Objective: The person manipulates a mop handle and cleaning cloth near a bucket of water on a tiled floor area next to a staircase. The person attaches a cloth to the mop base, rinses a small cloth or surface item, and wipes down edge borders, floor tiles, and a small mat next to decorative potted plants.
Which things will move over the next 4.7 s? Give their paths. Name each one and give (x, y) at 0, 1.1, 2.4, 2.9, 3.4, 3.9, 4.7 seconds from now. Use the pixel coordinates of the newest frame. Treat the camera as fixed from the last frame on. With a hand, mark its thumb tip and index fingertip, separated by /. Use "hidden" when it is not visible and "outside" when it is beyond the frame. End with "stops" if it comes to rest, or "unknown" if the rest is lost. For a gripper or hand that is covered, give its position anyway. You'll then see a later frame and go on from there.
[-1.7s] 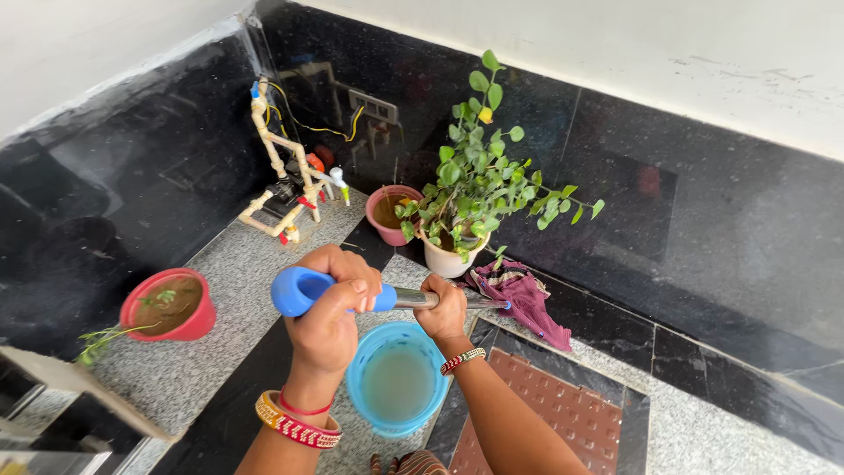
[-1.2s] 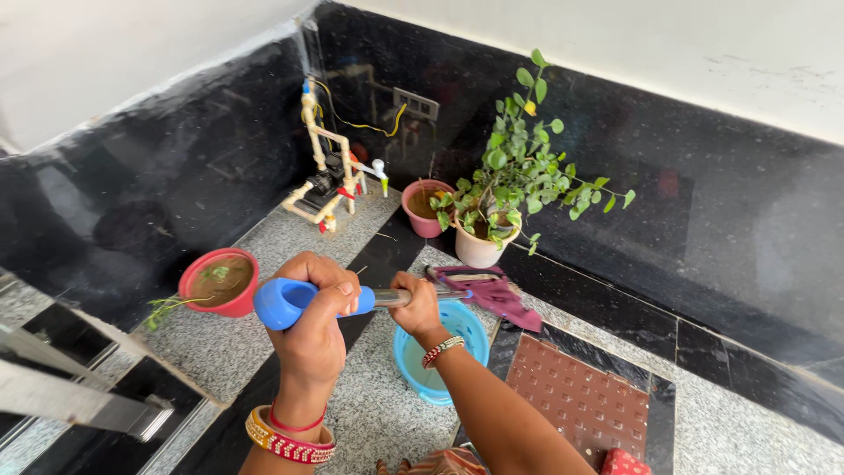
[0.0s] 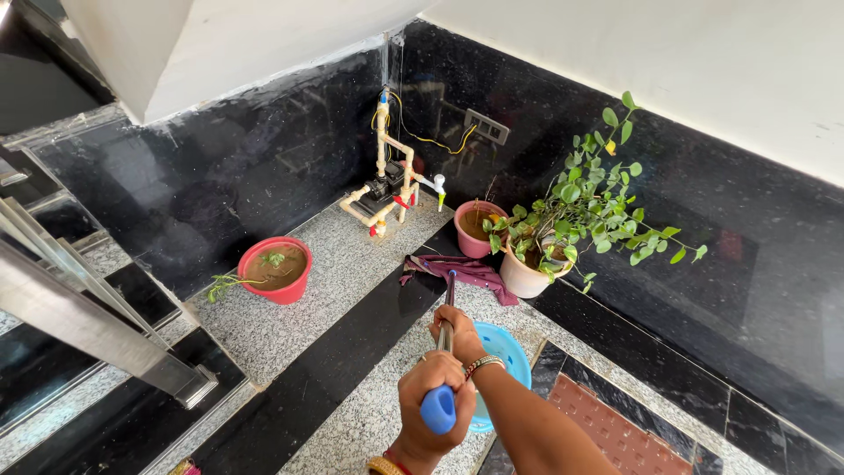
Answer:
mop with blue grip, steel pole and purple cloth: (447, 330) (507, 264) (528, 284) (543, 271) (478, 263) (412, 303) (448, 271)
left hand: (470, 380)/(453, 389) (593, 284)/(564, 289) (691, 333)/(661, 341) (733, 317)/(698, 321) (573, 301)/(546, 307) (489, 360)/(443, 374) (525, 331)/(512, 312)
right hand: (431, 328)/(440, 323) (490, 281)/(499, 279) (533, 302)/(543, 305) (558, 283)/(557, 283) (475, 290)/(479, 286) (414, 308)/(418, 302) (474, 314)/(480, 289)

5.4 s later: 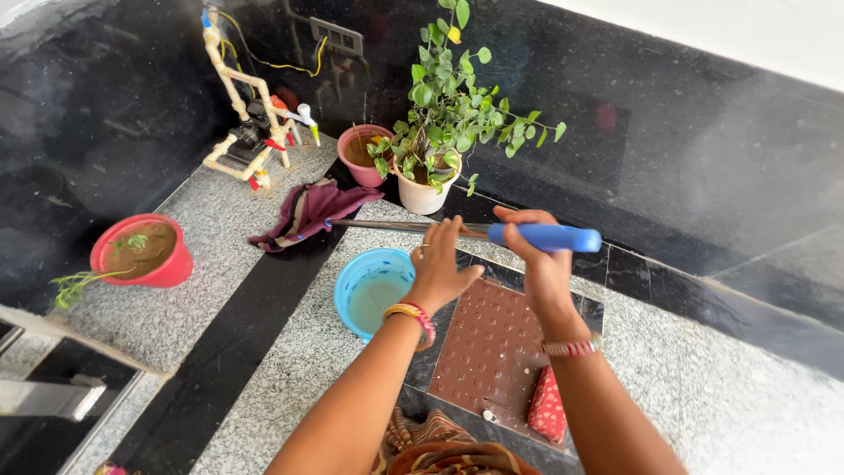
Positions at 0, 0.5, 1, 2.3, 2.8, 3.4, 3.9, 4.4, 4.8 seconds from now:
mop with blue grip, steel pole and purple cloth: (411, 227) (446, 217) (434, 159) (452, 73) (423, 95) (453, 77) (419, 91) (436, 113) (433, 172)
left hand: (479, 272)/(455, 219) (498, 229)/(484, 228) (469, 178)/(464, 178) (480, 98)/(479, 99) (444, 129)/(446, 123) (484, 98)/(483, 96) (437, 120)/(437, 121) (461, 134)/(460, 138) (463, 181)/(461, 185)
right hand: (506, 227)/(509, 218) (672, 202)/(650, 197) (588, 137)/(583, 146) (603, 5)/(597, 22) (552, 64)/(548, 67) (626, 7)/(611, 27) (544, 61)/(540, 66) (589, 58)/(586, 60) (638, 102)/(630, 110)

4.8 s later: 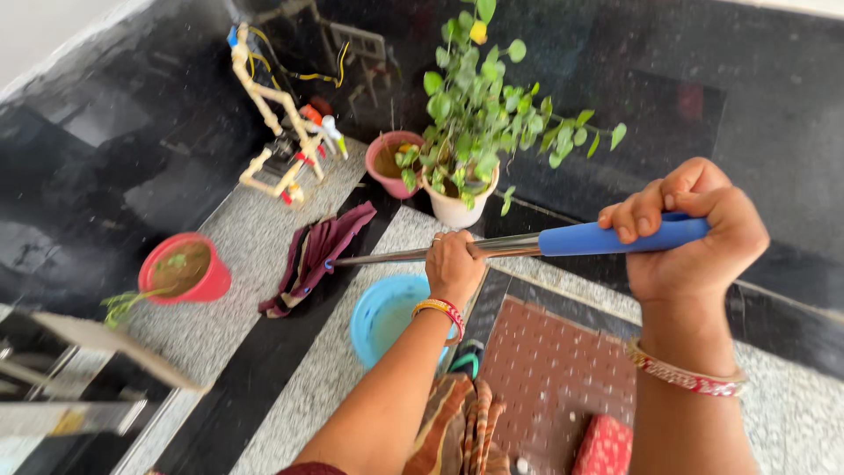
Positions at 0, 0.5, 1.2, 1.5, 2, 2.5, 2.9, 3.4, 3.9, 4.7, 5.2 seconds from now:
mop with blue grip, steel pole and purple cloth: (419, 255) (323, 349) (111, 432) outside outside outside outside outside outside outside outside
left hand: (470, 245)/(469, 248) (427, 311)/(409, 305) (172, 413)/(164, 391) outside outside outside outside outside outside outside outside
right hand: (694, 195)/(681, 206) (506, 391)/(490, 381) outside outside (60, 429)/(80, 400) (91, 325)/(77, 319) outside outside outside outside (18, 220)/(23, 229)

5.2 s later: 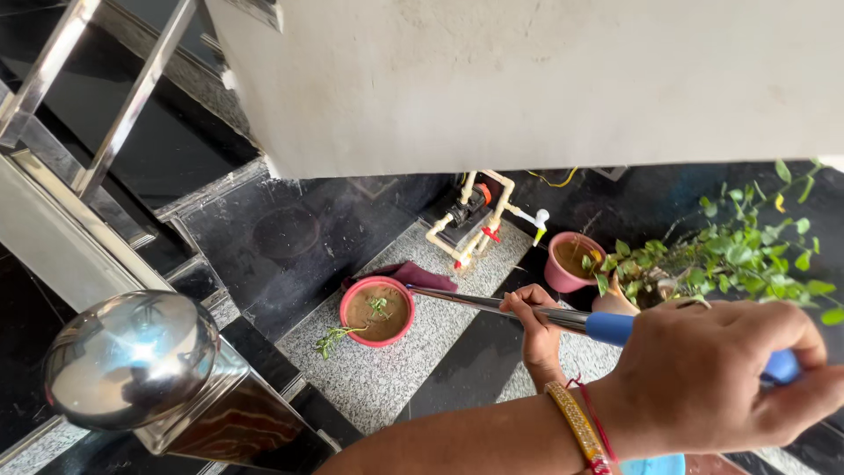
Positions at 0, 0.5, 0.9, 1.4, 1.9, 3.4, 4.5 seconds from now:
mop with blue grip, steel pole and purple cloth: (494, 305) (468, 302) (540, 334) (578, 336) (570, 321) (582, 285) (574, 273)
left hand: (823, 388)/(783, 385) (657, 383)/(623, 378) (677, 380)/(672, 351) (639, 372)/(619, 339) (622, 343)/(614, 323) (625, 337)/(584, 295) (630, 299)/(574, 272)
right hand: (515, 297)/(513, 304) (479, 312)/(484, 305) (648, 361)/(644, 338) (762, 375)/(759, 355) (732, 337)/(710, 347) (695, 249)/(690, 266) (684, 220)/(673, 234)

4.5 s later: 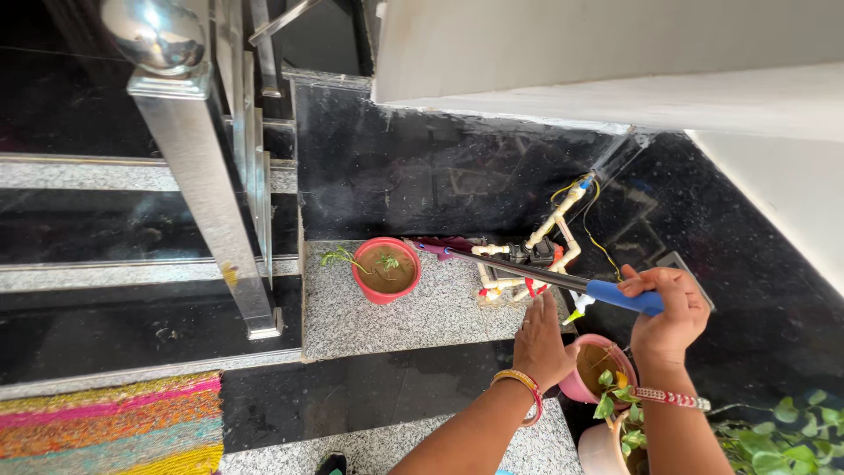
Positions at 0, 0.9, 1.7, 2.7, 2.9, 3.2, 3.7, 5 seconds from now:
mop with blue grip, steel pole and purple cloth: (534, 272) (468, 264) (441, 244) (495, 404) (465, 413) (381, 471) outside (406, 365)
left hand: (578, 346)/(544, 290) (552, 271)/(536, 276) (524, 251)/(504, 260) (559, 422)/(539, 416) (521, 446)/(504, 432) (434, 467)/(422, 456) outside (337, 385)/(343, 362)
right hand: (665, 280)/(646, 287) (628, 243)/(613, 263) (576, 216)/(555, 237) outside outside outside outside/(221, 429) (407, 362)/(416, 351)

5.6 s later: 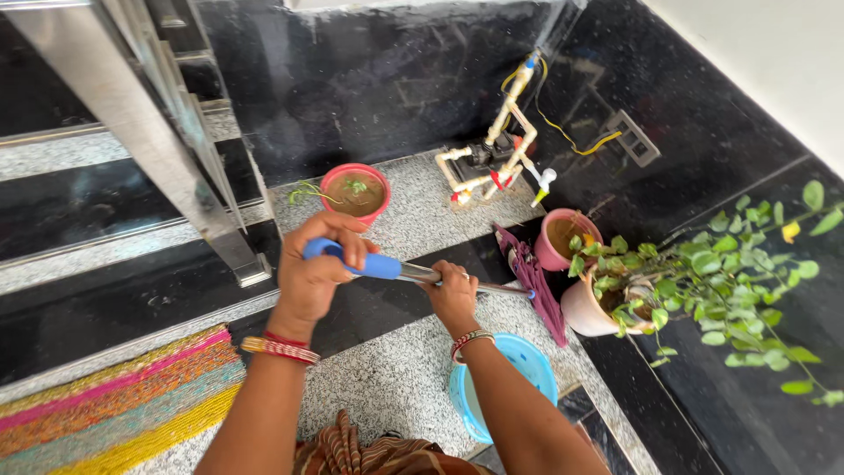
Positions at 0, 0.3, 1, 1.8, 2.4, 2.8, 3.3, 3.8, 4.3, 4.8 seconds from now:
mop with blue grip, steel pole and purple cloth: (425, 274) (420, 278) (348, 240) (259, 205) (321, 209) (334, 180) (294, 151) (249, 154) (260, 179) (286, 196)
left hand: (345, 273)/(361, 233) (333, 252)/(357, 225) (196, 153)/(217, 192) (91, 128)/(70, 112) (295, 179)/(290, 169) (307, 125)/(304, 119) (243, 69)/(230, 72) (197, 86)/(192, 99) (328, 168)/(324, 166) (356, 184)/(353, 187)
right hand: (418, 282)/(433, 274) (418, 286)/(432, 283) (371, 249)/(375, 251) (294, 225)/(309, 215) (330, 228)/(348, 220) (354, 217)/(367, 206) (325, 195)/(343, 188) (281, 191)/(297, 181) (355, 181)/(351, 181) (379, 193)/(383, 194)

